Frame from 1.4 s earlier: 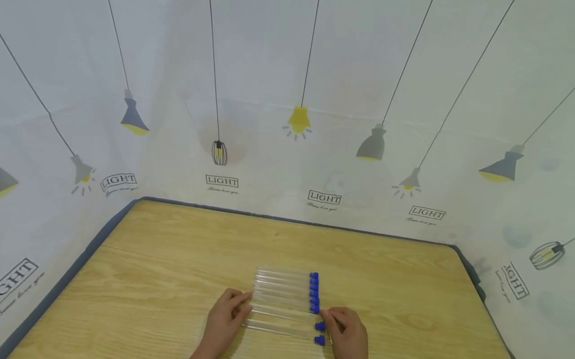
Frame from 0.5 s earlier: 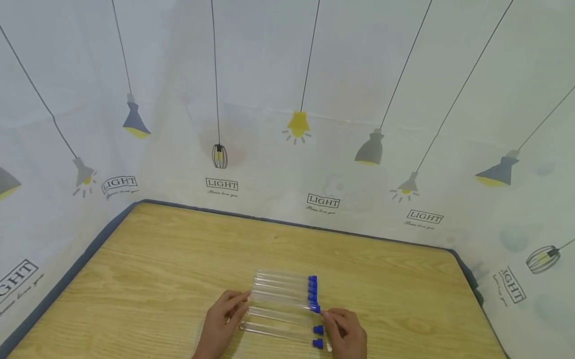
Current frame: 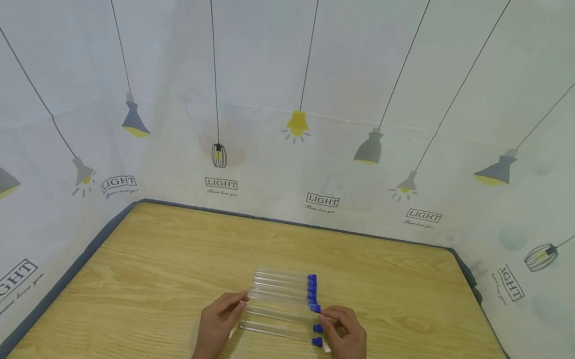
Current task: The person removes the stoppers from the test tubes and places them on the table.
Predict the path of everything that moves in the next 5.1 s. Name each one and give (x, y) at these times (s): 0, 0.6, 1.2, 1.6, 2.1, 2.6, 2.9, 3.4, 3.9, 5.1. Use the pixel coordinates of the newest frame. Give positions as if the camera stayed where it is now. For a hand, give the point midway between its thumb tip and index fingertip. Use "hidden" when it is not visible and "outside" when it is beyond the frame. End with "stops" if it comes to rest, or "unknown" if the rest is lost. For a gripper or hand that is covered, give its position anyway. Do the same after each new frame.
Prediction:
clear test tube: (281, 303) (282, 307) (283, 314) stops
blue stopper: (315, 308) (319, 312) (320, 317) (318, 319) (318, 320) (315, 321) stops
left hand: (249, 293) (250, 298) (253, 303) (256, 307) (256, 309) (255, 305) stops
right hand: (320, 308) (322, 310) (318, 309) (314, 311) (316, 311) (314, 315) stops

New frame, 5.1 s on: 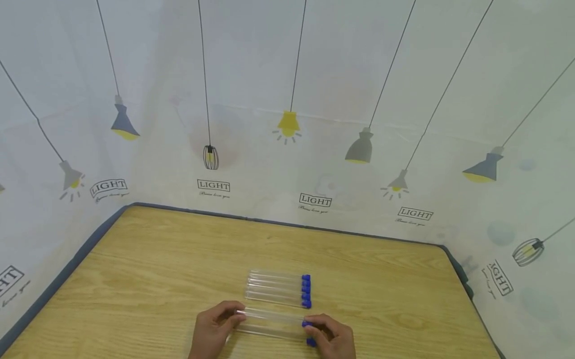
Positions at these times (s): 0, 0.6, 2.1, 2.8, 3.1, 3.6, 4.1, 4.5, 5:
clear test tube: (273, 317) (273, 317) (264, 309) (273, 308) (273, 308) (275, 311) stops
blue stopper: (306, 323) (308, 322) (320, 314) (314, 312) stops
right hand: (305, 316) (307, 315) (320, 304) (314, 302) stops

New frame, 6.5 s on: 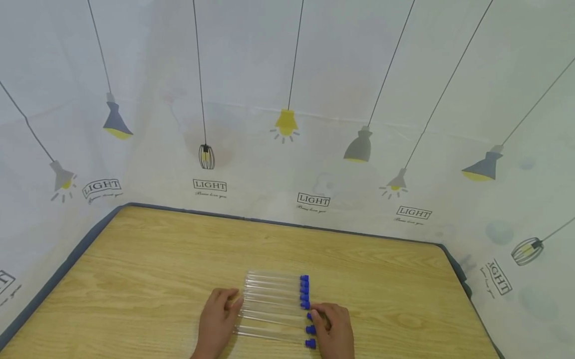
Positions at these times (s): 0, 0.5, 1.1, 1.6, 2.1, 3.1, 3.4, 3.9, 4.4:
clear test tube: (271, 299) (272, 300) (272, 301) (274, 299) (275, 300) (276, 306) (275, 307) (276, 311) (279, 312)
blue stopper: (305, 305) (305, 305) (305, 305) (308, 304) (310, 304) (313, 312) (311, 313) (311, 316) (315, 316)
left hand: (244, 289) (246, 291) (246, 291) (246, 289) (245, 291) (246, 295) (249, 296) (251, 300) (251, 302)

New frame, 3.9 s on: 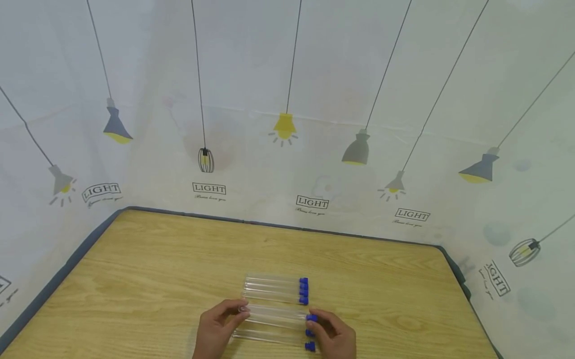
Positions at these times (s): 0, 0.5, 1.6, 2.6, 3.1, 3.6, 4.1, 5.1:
clear test tube: (276, 313) (278, 315) (273, 320) (276, 318) (275, 317) (247, 297) (257, 299) (269, 302)
blue stopper: (311, 318) (314, 319) (307, 331) (311, 325) (311, 324) (315, 316) (319, 310) (312, 308)
left hand: (250, 302) (250, 305) (247, 305) (248, 306) (248, 304) (220, 292) (232, 290) (244, 290)
right hand: (308, 309) (310, 310) (307, 323) (311, 318) (312, 317) unknown

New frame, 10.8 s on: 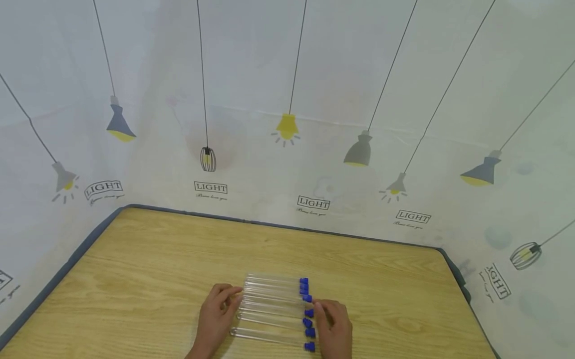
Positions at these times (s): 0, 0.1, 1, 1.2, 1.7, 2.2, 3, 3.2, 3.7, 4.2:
clear test tube: (273, 294) (273, 294) (276, 300) (276, 300) (273, 304) stops
blue stopper: (307, 298) (307, 298) (311, 304) (311, 305) (307, 311) (310, 311) (313, 311) (313, 311) (306, 318) (309, 315)
left hand: (246, 288) (246, 288) (244, 290) (246, 291) (248, 293) stops
right hand: (314, 296) (315, 296) (313, 301) (313, 298) (305, 302) (307, 302) (309, 302) (309, 302) (303, 311) (305, 308)

